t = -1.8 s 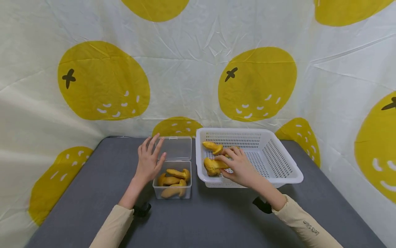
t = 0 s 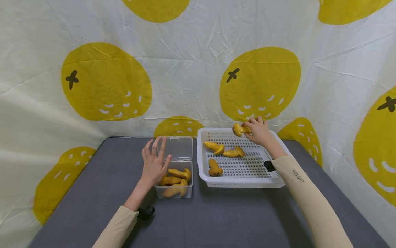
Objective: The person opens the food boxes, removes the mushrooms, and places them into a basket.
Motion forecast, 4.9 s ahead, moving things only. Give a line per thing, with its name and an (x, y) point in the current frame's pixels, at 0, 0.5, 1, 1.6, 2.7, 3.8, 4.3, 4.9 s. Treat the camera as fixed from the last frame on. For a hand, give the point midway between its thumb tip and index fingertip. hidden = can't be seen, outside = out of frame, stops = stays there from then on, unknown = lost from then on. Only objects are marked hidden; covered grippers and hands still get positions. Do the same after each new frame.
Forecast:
yellow-brown mushroom: (241, 130) (226, 144) stops
yellow-brown mushroom: (180, 174) (180, 174) (180, 174) (180, 174) (180, 174) (171, 174) (172, 174) (177, 169)
right hand: (248, 131) (245, 132) (240, 139) (209, 165) (179, 175) (179, 176) (178, 171) (182, 170)

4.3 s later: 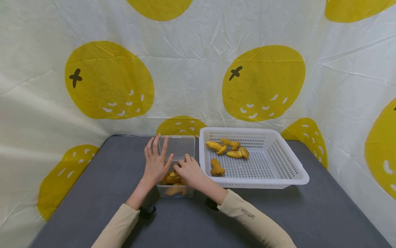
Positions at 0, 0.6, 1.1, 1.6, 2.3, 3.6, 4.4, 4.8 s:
yellow-brown mushroom: (174, 174) (180, 168) (198, 158) (229, 145) (255, 125) (262, 153) stops
right hand: (181, 171) (185, 170) (203, 157) (234, 145) (260, 126) (253, 130) (220, 156) (199, 168)

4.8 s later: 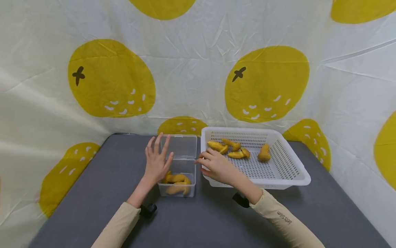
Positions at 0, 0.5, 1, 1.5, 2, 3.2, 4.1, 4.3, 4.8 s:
yellow-brown mushroom: (173, 178) (173, 178) (173, 178) (173, 178) (171, 178) (177, 174) (196, 162) (208, 156) (232, 144)
right hand: (201, 168) (182, 175) (174, 175) (171, 178) (171, 178) (177, 173) (196, 162) (210, 156) (235, 143)

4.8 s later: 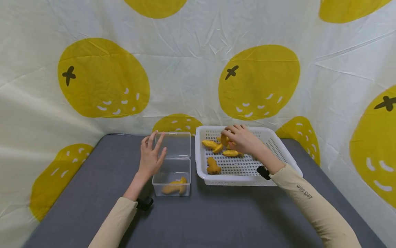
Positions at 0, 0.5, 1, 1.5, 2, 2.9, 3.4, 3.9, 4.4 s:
yellow-brown mushroom: (226, 140) (242, 133) (247, 138) (245, 144) stops
right hand: (229, 140) (244, 132) (251, 134) (246, 135) (223, 146) (182, 176) (176, 182) (172, 183) (172, 183)

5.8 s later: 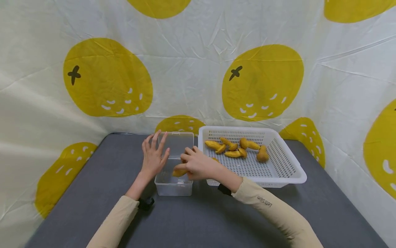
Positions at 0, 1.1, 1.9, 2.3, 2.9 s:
yellow-brown mushroom: (182, 172) (236, 153) (247, 137) (240, 134) (234, 150)
right hand: (184, 172) (237, 156) (252, 139) (244, 137) (240, 134)

